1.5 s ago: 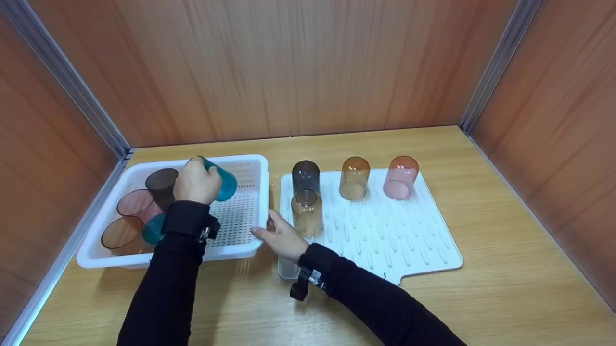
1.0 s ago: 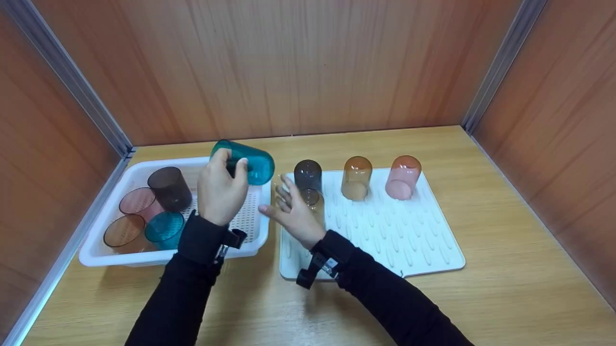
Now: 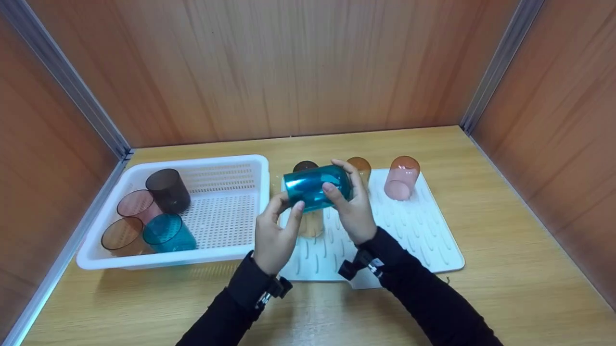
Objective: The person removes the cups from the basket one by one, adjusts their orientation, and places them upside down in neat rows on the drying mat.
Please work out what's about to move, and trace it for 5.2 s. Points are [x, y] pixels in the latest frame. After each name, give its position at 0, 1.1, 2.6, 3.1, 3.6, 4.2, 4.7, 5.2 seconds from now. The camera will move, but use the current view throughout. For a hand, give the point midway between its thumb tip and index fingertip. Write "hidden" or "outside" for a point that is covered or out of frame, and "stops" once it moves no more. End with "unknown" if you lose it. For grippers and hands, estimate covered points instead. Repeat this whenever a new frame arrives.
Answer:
teal translucent cup: [318, 187] [370, 195] [359, 210] stops
teal translucent cup: [169, 235] [169, 235] [169, 235] [169, 235] [169, 235] [169, 235] [180, 237] [195, 230]
left hand: [298, 197] [307, 277] [307, 277] [301, 239] [233, 203] [181, 219] [179, 225] [193, 212]
right hand: [325, 169] [360, 183] [340, 196] [313, 203] [275, 212] [263, 216] [253, 220] [252, 222]

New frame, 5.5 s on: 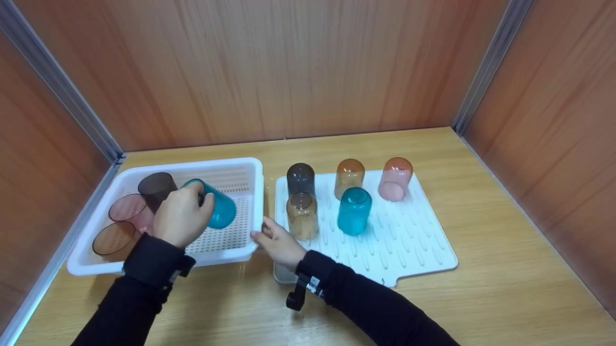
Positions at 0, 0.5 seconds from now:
teal translucent cup: [211, 204] [237, 199]
left hand: [203, 200] [225, 203]
right hand: [246, 224] [257, 195]

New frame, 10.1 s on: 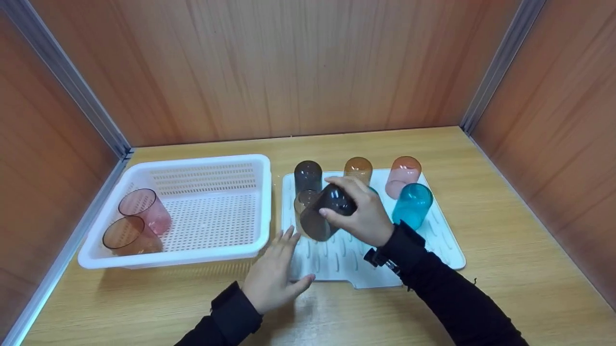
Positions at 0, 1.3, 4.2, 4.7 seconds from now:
dark gray translucent cup: [327, 212] [309, 245] [316, 247] hidden
pink translucent cup: [145, 211] [145, 211] [164, 200] [234, 168]
left hand: [301, 254] [292, 267] [178, 205] [227, 166]
right hand: [318, 196] [289, 244] [251, 226] [257, 210]

